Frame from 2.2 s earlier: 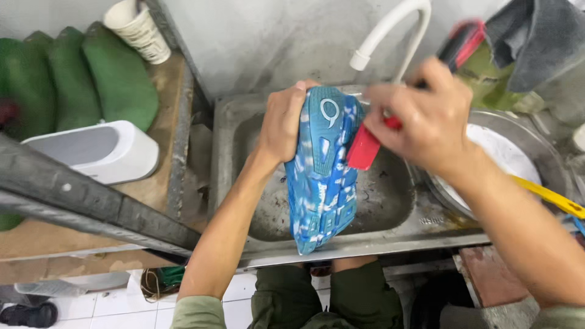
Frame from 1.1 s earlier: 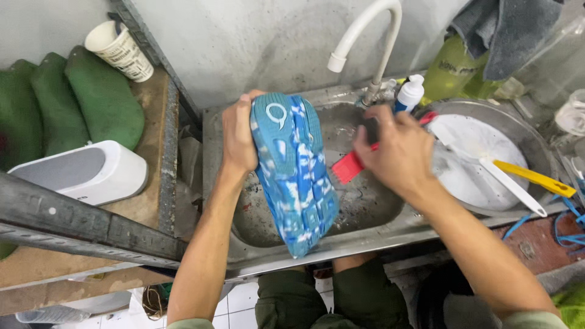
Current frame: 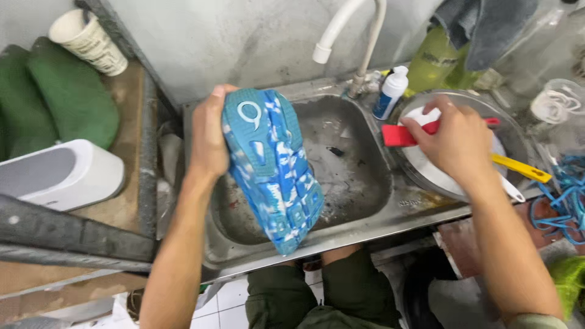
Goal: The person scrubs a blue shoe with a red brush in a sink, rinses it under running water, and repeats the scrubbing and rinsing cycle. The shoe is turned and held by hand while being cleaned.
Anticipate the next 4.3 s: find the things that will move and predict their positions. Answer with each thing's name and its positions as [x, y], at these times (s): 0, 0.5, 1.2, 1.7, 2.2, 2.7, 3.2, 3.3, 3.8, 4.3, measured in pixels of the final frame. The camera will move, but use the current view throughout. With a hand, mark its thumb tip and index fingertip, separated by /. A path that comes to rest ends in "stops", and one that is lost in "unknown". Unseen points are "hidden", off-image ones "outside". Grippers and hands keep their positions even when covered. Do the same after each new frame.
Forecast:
blue patterned shoe: [271, 168] [285, 164] [280, 165] [270, 159] [266, 159] [268, 160] [261, 164] stops
red scrub brush: [435, 129] [464, 136] [396, 142] [335, 183] [318, 181] [324, 197] [333, 197] [330, 172] [338, 168] [342, 175]
left hand: [216, 89]/[247, 104] [237, 81]/[280, 108] [230, 80]/[259, 112] [226, 82]/[228, 117] [215, 85]/[218, 117] [216, 86]/[215, 116] [204, 91]/[206, 117] [205, 92]/[209, 115] [206, 90]/[229, 92] [209, 84]/[226, 97]
right hand: [405, 121]/[428, 117] [447, 141]/[451, 127] [377, 151]/[376, 134] [315, 194]/[316, 184] [300, 188]/[302, 184] [310, 204]/[311, 200] [317, 203]/[314, 204] [316, 178]/[315, 179] [322, 173]/[322, 175] [327, 184]/[331, 187]

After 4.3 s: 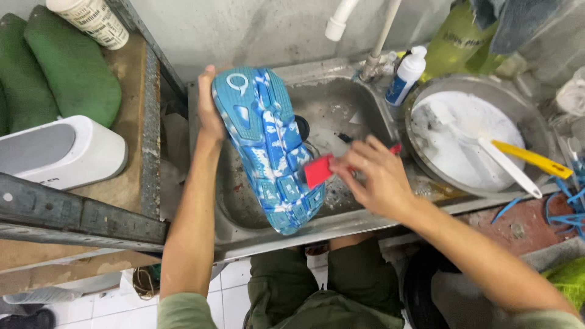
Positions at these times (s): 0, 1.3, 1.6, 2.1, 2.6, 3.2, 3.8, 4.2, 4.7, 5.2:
blue patterned shoe: [270, 148] [280, 145] [279, 148] [281, 146] [284, 146] [289, 147] [283, 148] [281, 149] [274, 151] [271, 152]
red scrub brush: [349, 162] [322, 168] [326, 172] [334, 172] [343, 175] [391, 149] [481, 116] [482, 128] [423, 95] [369, 80]
left hand: [213, 62]/[230, 77] [224, 63]/[239, 100] [228, 62]/[241, 102] [231, 61]/[233, 96] [233, 58]/[248, 95] [241, 61]/[252, 94] [231, 72]/[250, 68] [240, 77]/[246, 74] [219, 71]/[237, 75] [214, 67]/[233, 79]
right hand: [333, 170]/[337, 174] [303, 161]/[320, 161] [315, 150]/[334, 169] [321, 154]/[346, 175] [330, 166]/[342, 172] [371, 138]/[388, 140] [451, 108]/[476, 110] [471, 134]/[470, 129] [421, 102]/[412, 88] [369, 72]/[377, 68]

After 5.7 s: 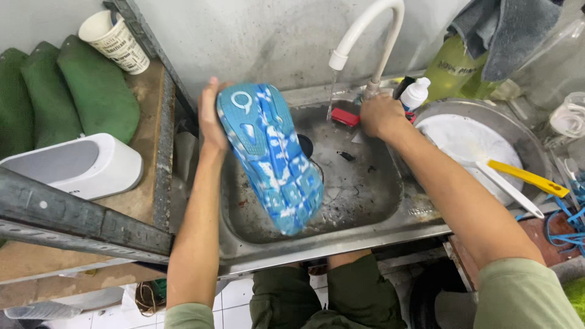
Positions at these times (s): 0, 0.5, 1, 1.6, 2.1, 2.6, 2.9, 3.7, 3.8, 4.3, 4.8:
blue patterned shoe: [271, 156] [277, 124] [296, 99] [318, 112] [319, 114] [308, 102] [306, 98] [276, 109] [274, 115] [268, 156] [277, 166]
red scrub brush: [368, 117] [369, 118] [369, 109] [371, 109] [385, 96] [384, 94] [388, 90] [390, 85] [386, 82] [390, 92] [396, 73]
left hand: [217, 78]/[235, 90] [207, 65]/[244, 81] [234, 50]/[262, 58] [260, 62]/[282, 68] [266, 65]/[288, 69] [248, 63]/[266, 64] [243, 60]/[265, 62] [208, 68]/[235, 69] [206, 73]/[231, 74] [218, 82]/[231, 85] [233, 87]/[241, 85]
right hand: [371, 116]/[373, 115] [366, 124]/[366, 122] [370, 116]/[365, 107] [362, 112]/[357, 111] [374, 104]/[372, 103] [374, 99]/[373, 97] [377, 96]/[377, 92] [380, 88]/[378, 87] [377, 88]/[375, 84] [381, 98]/[382, 94] [383, 74]/[386, 74]

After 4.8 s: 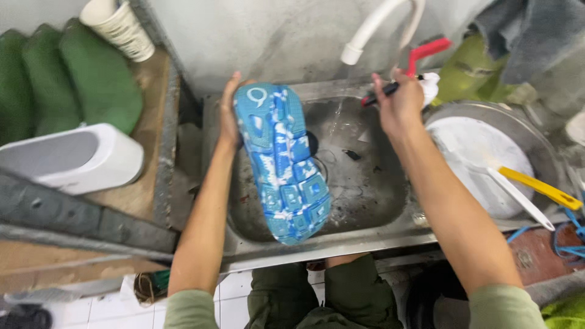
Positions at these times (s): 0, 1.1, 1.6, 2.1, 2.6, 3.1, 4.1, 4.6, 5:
blue patterned shoe: [282, 162] [293, 162] [291, 164] [286, 164] [295, 165] [290, 165] [285, 158] [282, 160] [288, 160]
red scrub brush: [409, 70] [476, 170] [411, 134] [369, 166] [372, 157] [396, 147] [330, 188] [334, 201] [336, 188]
left hand: [239, 78]/[248, 76] [255, 67]/[276, 95] [258, 69]/[280, 86] [251, 72]/[268, 80] [262, 73]/[284, 83] [250, 79]/[263, 101] [243, 78]/[255, 109] [239, 79]/[256, 103] [244, 76]/[268, 101]
right hand: [396, 70]/[399, 71] [471, 176]/[465, 161] [407, 145]/[402, 134] [368, 174]/[365, 162] [370, 167]/[367, 151] [388, 152]/[388, 135] [310, 194]/[306, 177] [316, 208]/[308, 191] [318, 197]/[310, 178]

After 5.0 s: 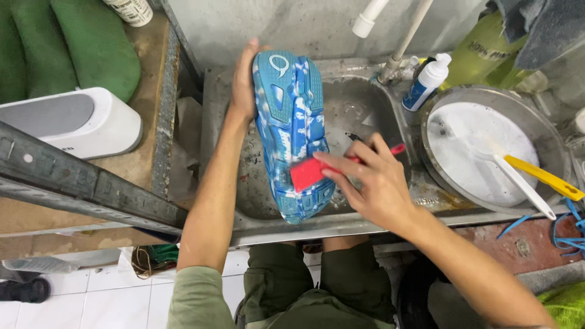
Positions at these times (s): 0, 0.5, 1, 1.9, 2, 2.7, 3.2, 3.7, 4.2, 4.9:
blue patterned shoe: [293, 134] [300, 136] [288, 138] [258, 146] [256, 146] [276, 141] [292, 139] stops
red scrub brush: [343, 164] [340, 160] [354, 175] [500, 143] [489, 151] [396, 149] [349, 166] [361, 169] [401, 143] [383, 165]
left hand: [252, 42]/[275, 72] [265, 40]/[273, 76] [251, 50]/[260, 42] [219, 67]/[216, 90] [219, 67]/[216, 90] [225, 51]/[234, 68] [241, 46]/[259, 90] [246, 50]/[267, 86] [238, 48]/[266, 80] [244, 44]/[275, 74]
right hand: [323, 172]/[316, 152] [320, 170]/[314, 148] [345, 182]/[338, 170] [494, 148]/[491, 134] [481, 156]/[477, 141] [387, 154]/[382, 141] [341, 175]/[332, 160] [348, 173]/[342, 167] [381, 150]/[378, 143] [360, 175]/[357, 165]

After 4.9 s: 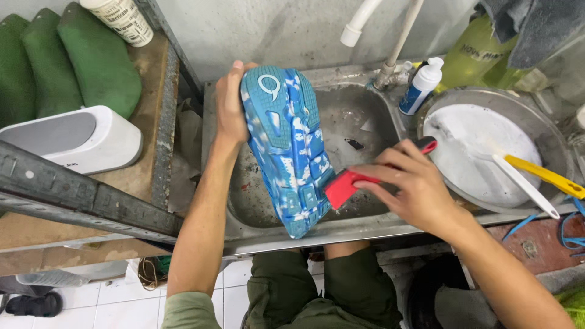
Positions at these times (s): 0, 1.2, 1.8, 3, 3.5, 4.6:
blue patterned shoe: [287, 149] [281, 148] [282, 147] [290, 146] [290, 147] [273, 151]
red scrub brush: [377, 171] [482, 157] [406, 158] [350, 188] [351, 189] [383, 178]
left hand: [235, 61]/[267, 87] [227, 69]/[255, 79] [224, 62]/[279, 67] [256, 62]/[287, 75] [257, 62]/[286, 74] [219, 71]/[260, 75]
right hand: [355, 182]/[351, 171] [471, 159]/[474, 149] [397, 165]/[388, 147] [330, 196]/[327, 177] [332, 196]/[326, 180] [364, 184]/[359, 170]

